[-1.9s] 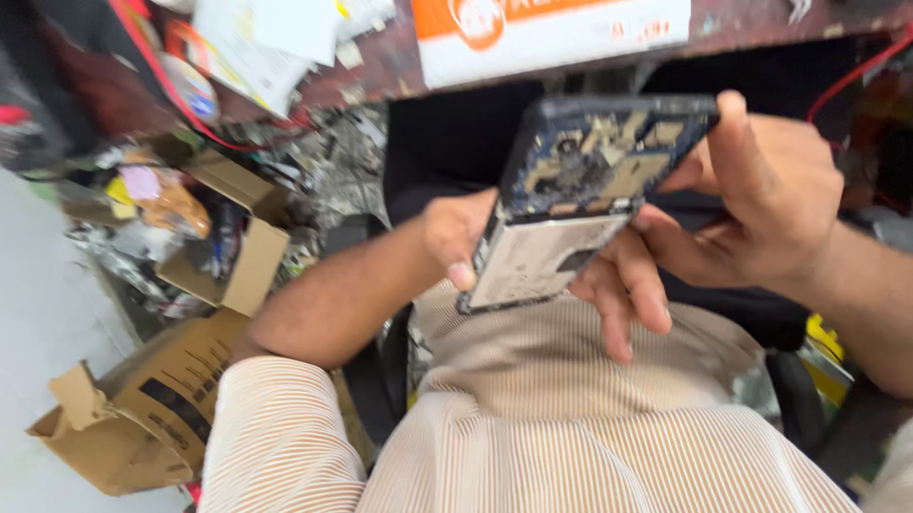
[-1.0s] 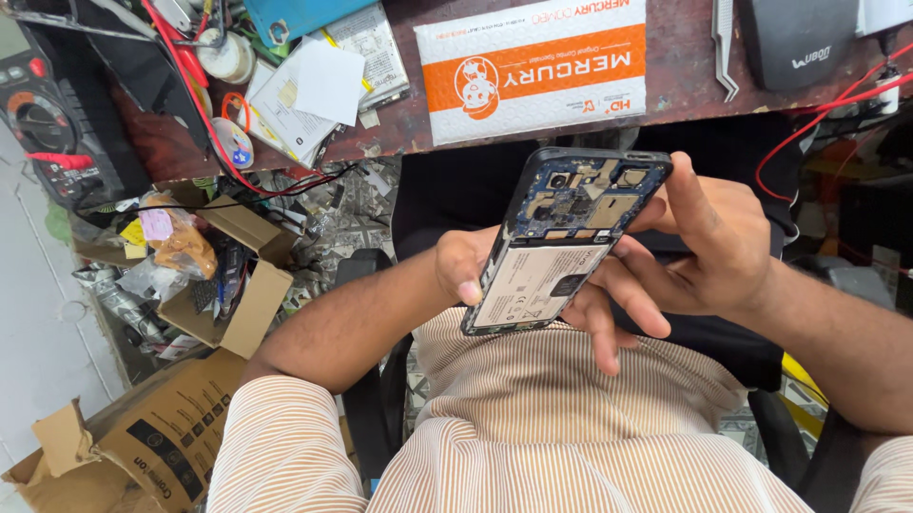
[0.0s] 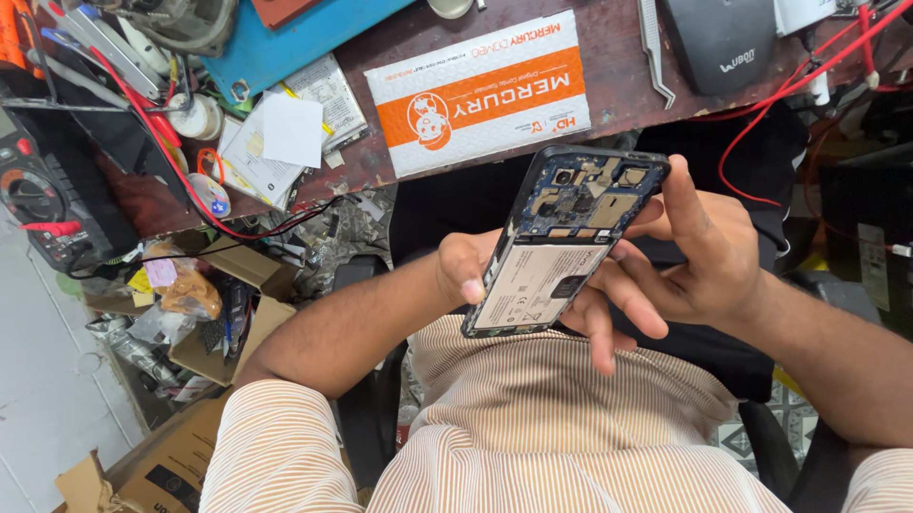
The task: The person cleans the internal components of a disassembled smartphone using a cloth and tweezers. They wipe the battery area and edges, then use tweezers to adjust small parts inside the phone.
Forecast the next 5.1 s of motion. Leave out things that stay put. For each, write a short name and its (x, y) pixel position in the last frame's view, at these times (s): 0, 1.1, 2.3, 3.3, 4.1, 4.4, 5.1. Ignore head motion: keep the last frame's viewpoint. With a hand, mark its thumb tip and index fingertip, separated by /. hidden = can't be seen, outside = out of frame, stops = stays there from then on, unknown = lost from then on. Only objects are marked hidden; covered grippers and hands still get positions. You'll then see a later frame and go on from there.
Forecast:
smartphone with back cover removed: (561, 239) (540, 238) (483, 252) (518, 174) (482, 210) (519, 203) (538, 202)
left hand: (470, 291)/(648, 234) (454, 292)/(635, 217) (395, 316)/(562, 233) (506, 256)/(448, 155) (491, 202)/(460, 171) (511, 228)/(485, 176) (478, 196)/(509, 164)
right hand: (613, 238)/(682, 152) (604, 237)/(646, 149) (549, 249)/(563, 160) (547, 238)/(536, 170) (516, 277)/(506, 211) (556, 197)/(533, 181) (577, 161)/(536, 183)

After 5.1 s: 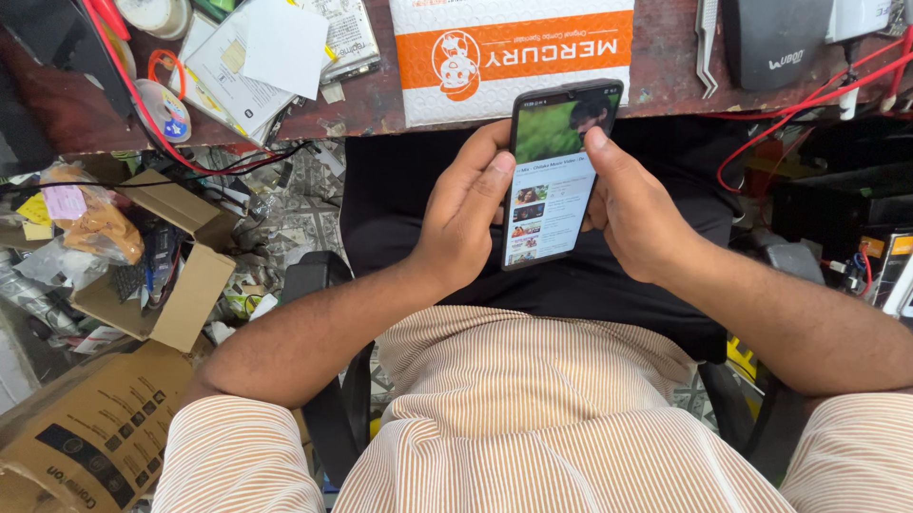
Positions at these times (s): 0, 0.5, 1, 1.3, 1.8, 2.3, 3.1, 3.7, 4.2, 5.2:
smartphone with back cover removed: (556, 177) (555, 171) (557, 167) (529, 201) (510, 225) (513, 226) (499, 230) (536, 282) (579, 321) (594, 298)
left hand: (502, 160)/(536, 130) (497, 153)/(527, 128) (484, 161)/(522, 129) (409, 161)/(485, 147) (427, 139)/(539, 152) (445, 174)/(549, 164) (415, 142)/(525, 160) (523, 359)/(574, 221) (578, 396)/(583, 272) (586, 387)/(571, 214)
right hand: (602, 139)/(549, 157) (606, 129)/(541, 162) (641, 125)/(509, 161) (605, 157)/(497, 190) (563, 184)/(483, 211) (568, 189)/(485, 223) (560, 212)/(480, 217) (558, 225)/(506, 221) (586, 232)/(505, 275) (600, 217)/(506, 274)

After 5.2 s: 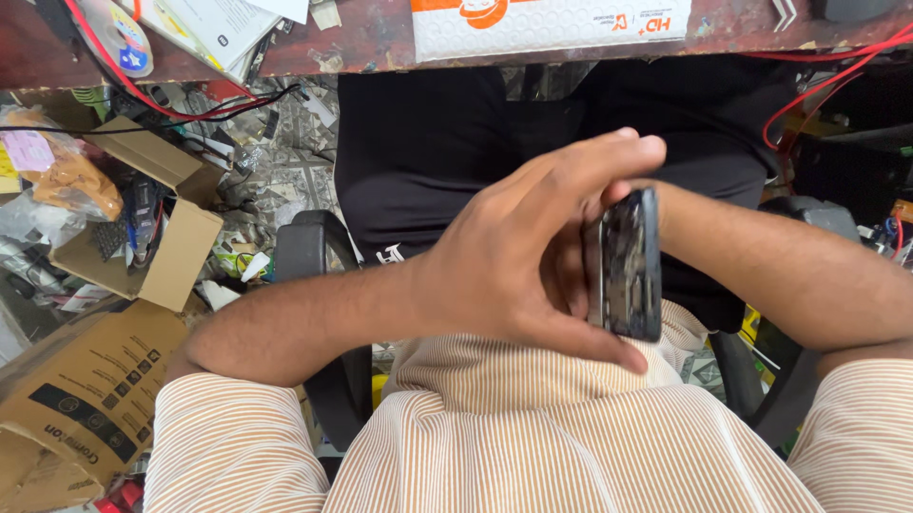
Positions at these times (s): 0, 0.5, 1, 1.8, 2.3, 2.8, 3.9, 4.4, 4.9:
smartphone with back cover removed: (625, 266) (592, 194) (528, 84) outside outside (539, 0) outside stops
left hand: (625, 370)/(627, 172) (583, 300)/(619, 113) (626, 147)/outside (622, 53)/outside (608, 51)/outside (616, 59)/outside (626, 46)/outside (625, 43)/outside (626, 47)/outside
right hand: (641, 176)/(523, 238) (654, 119)/(507, 182) (591, 57)/(520, 144) (585, 336)/(584, 319) outside outside unknown

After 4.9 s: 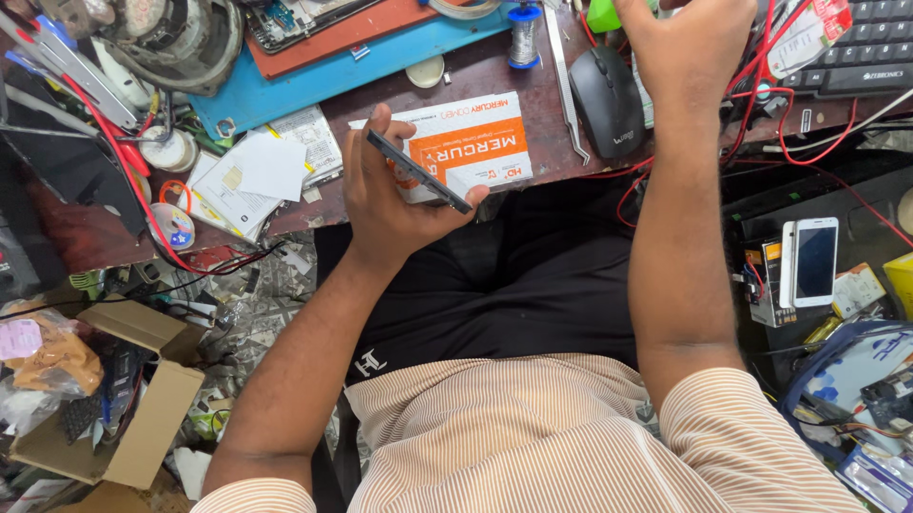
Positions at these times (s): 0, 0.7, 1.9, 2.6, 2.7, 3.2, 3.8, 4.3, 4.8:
smartphone with back cover removed: (418, 172) (421, 173) (435, 165) (447, 143) (448, 142) (454, 139) (457, 140) (452, 145) (459, 151)
small white cleaning cloth: hidden hidden (582, 111) (518, 140) (512, 132) (519, 130) (526, 144) (510, 126) (516, 133)
left hand: (488, 187)/(381, 106) (487, 190)/(380, 107) (484, 192)/(383, 110) (495, 183)/(387, 90) (495, 183)/(388, 92) (498, 185)/(396, 91) (497, 183)/(400, 96) stops
right hand: outside (579, 51)/(585, 37) (612, 129)/(592, 80) (494, 149)/(499, 96) (490, 142)/(494, 86) (500, 138)/(496, 65) (484, 154)/(450, 42) (477, 144)/(488, 105) (498, 157)/(502, 114)

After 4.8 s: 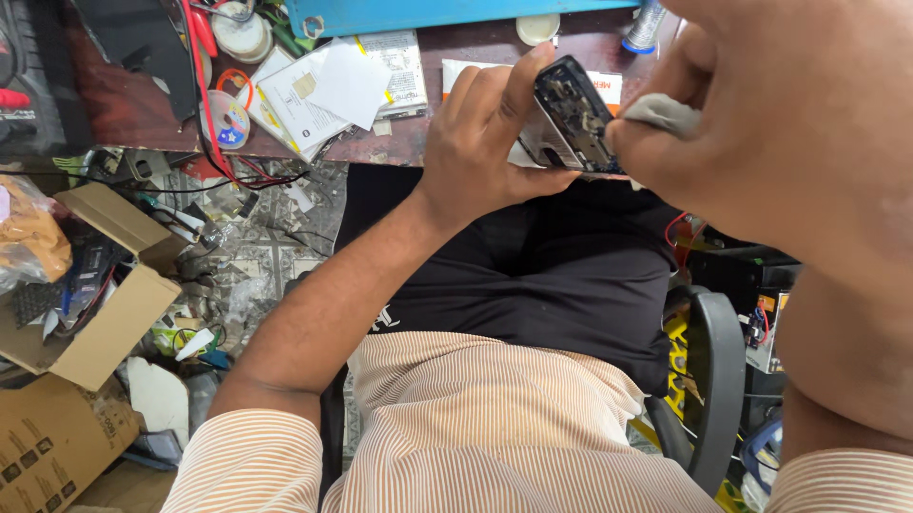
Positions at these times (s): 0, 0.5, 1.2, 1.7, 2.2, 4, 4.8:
small white cleaning cloth: (662, 114) (642, 115) (714, 181) (733, 152) (627, 147) (642, 141) (636, 143)
left hand: (587, 165)/(543, 47) (592, 164)/(537, 42) (586, 166)/(527, 44) (582, 163)/(542, 78) (579, 170)/(590, 77) (633, 163)/(606, 110) (621, 160)/(606, 112)
right hand: (631, 135)/(653, 89) (628, 111)/(644, 53) (717, 176)/(807, 64) (719, 159)/(856, 92) (610, 152)/(692, 134) outside (703, 184)/(768, 178)

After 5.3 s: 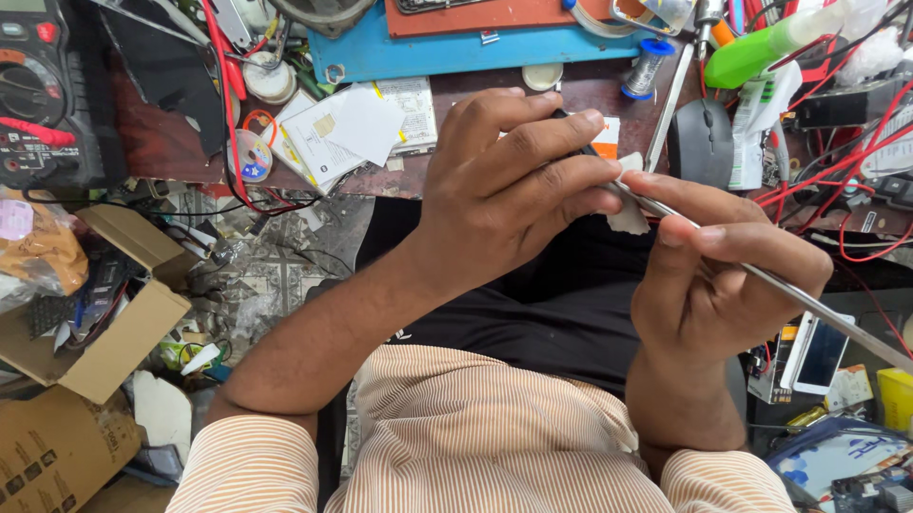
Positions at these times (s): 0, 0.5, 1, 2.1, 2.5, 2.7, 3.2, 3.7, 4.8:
smartphone with back cover removed: (578, 154) (584, 172) (579, 177) (582, 185) (582, 183) (584, 188) (590, 189) (587, 183) (598, 196)
straight metal tweezers: (756, 274) (763, 290) (754, 303) (756, 283) (758, 245) (751, 248) (755, 303) (743, 272) (761, 297)
left hand: (618, 206)/(613, 159) (588, 171)/(607, 147) (585, 171)/(608, 152) (578, 168)/(604, 145) (575, 171)/(602, 145) (578, 170)/(606, 147) (580, 173)/(609, 154) stops
right hand: (671, 221)/(730, 229) (681, 239)/(738, 255) (666, 226)/(721, 246) (667, 209)/(694, 177) (688, 188)/(702, 169) (692, 193)/(701, 174) (682, 228)/(695, 213) (664, 215)/(656, 200) (663, 233)/(641, 214)

